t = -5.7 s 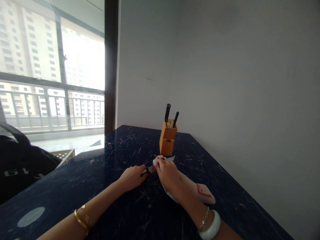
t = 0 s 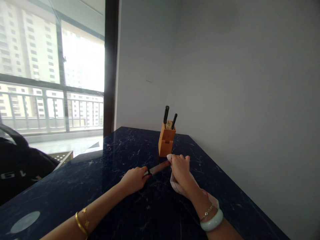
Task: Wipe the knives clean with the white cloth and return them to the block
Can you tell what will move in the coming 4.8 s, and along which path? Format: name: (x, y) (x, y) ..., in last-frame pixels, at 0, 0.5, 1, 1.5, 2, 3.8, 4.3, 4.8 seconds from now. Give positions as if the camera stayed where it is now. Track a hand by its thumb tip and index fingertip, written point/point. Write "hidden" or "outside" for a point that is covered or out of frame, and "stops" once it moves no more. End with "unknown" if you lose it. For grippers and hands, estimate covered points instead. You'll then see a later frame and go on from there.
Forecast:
kitchen knife with black handle: (154, 170) (143, 160) (143, 160) (145, 158) (151, 168) (153, 169) stops
white cloth with red print: (186, 179) (186, 176) (189, 170) (192, 172) (194, 176) hidden hidden hidden
left hand: (149, 174)/(146, 175) (140, 163)/(134, 165) (142, 162)/(136, 163) (141, 161)/(138, 162) (147, 172)/(144, 170) (149, 173)/(149, 173) stops

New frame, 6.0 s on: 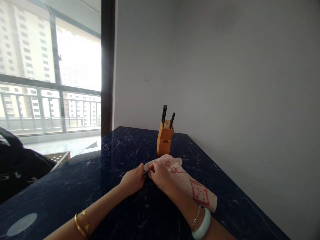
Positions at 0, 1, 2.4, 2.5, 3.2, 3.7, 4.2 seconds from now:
kitchen knife with black handle: (149, 169) hidden (138, 149) (139, 149) (141, 154) (142, 158) (141, 159)
white cloth with red print: (185, 181) (185, 181) (196, 182) stops
left hand: (145, 175)/(145, 173) (145, 174)/(145, 173) (137, 154)/(142, 156) (141, 155)/(145, 156) (142, 154)/(144, 159) (142, 156)/(141, 166) (142, 157)/(141, 165)
right hand: (152, 170)/(149, 170) (154, 170)/(150, 169) (169, 167)/(164, 166) (164, 164)/(160, 162) (153, 168)/(152, 166) (164, 170)/(166, 165) (171, 160)/(170, 162)

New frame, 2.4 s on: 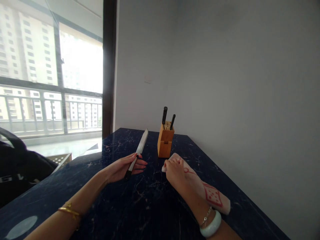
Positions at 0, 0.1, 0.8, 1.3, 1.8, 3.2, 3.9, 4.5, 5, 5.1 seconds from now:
kitchen knife with black handle: (139, 151) (140, 150) (141, 156) (143, 160) (142, 161) (144, 163) (143, 163) (145, 163) (144, 160) (143, 161)
white cloth with red print: (197, 183) (197, 183) (197, 183) (198, 183) (199, 183) (189, 181) (194, 182) stops
left hand: (138, 155)/(143, 158) (142, 157)/(146, 157) (143, 156)/(144, 160) (143, 158)/(142, 167) (142, 159)/(141, 167) (147, 162)/(147, 170) (142, 160)/(144, 167) (143, 160)/(145, 166) (143, 155)/(148, 154) (142, 155)/(147, 155)
right hand: (170, 168)/(165, 168) (165, 165)/(160, 164) (153, 169)/(153, 168) (165, 171)/(166, 167) (172, 162)/(171, 163) (162, 168)/(159, 166) (170, 164)/(166, 159) (155, 168)/(157, 167) (154, 167)/(155, 166) (155, 168)/(157, 164)

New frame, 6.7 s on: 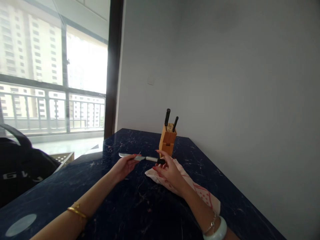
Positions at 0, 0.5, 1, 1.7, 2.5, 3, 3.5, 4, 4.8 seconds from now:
kitchen knife with black handle: (143, 158) (198, 128) (189, 119) (176, 128) stops
white cloth with red print: (187, 184) (187, 184) (187, 184) (187, 184) (183, 184) (187, 196) (184, 196) (184, 172) (196, 162)
left hand: (136, 157)/(139, 155) (142, 155)/(150, 161) (141, 154)/(151, 163) (141, 155)/(150, 164) (155, 161)/(159, 159) (164, 171)/(176, 161) (164, 166)/(169, 166) (165, 150)/(168, 151) (183, 151)/(183, 152)
right hand: (155, 168)/(156, 154) (212, 117)/(207, 123) (196, 106)/(196, 113) (184, 122)/(182, 126) (189, 177)/(188, 177) (188, 182)/(187, 178) (189, 185)/(186, 180) (209, 170)/(207, 170) (220, 152)/(216, 153)

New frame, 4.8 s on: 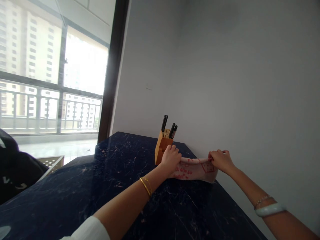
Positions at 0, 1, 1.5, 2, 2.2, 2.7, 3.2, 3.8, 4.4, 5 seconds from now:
white cloth with red print: (192, 170) (194, 184) (194, 186) (187, 181) (180, 183) (177, 183) (176, 181) (174, 174) (180, 170) (185, 170)
wooden knife block: (163, 147) (163, 147) (163, 147) (163, 147) (163, 147) (163, 147) (164, 148) (167, 148) (175, 151) (182, 152)
left hand: (179, 157)/(179, 158) (176, 175)/(177, 171) (197, 194)/(194, 188) (208, 215)/(195, 189) (215, 226)/(195, 192) (165, 172)/(161, 176) (165, 158)/(157, 148) (163, 154)/(160, 148) (170, 157)/(168, 150) (178, 160)/(174, 153)
right hand: (214, 159)/(210, 160) (215, 177)/(211, 176) (219, 187)/(223, 190) (190, 159)/(196, 164) (168, 172)/(171, 171) (181, 175)/(183, 172) (188, 189)/(182, 180) (182, 180)/(180, 174) (187, 174)/(185, 173) (191, 174)/(187, 171)

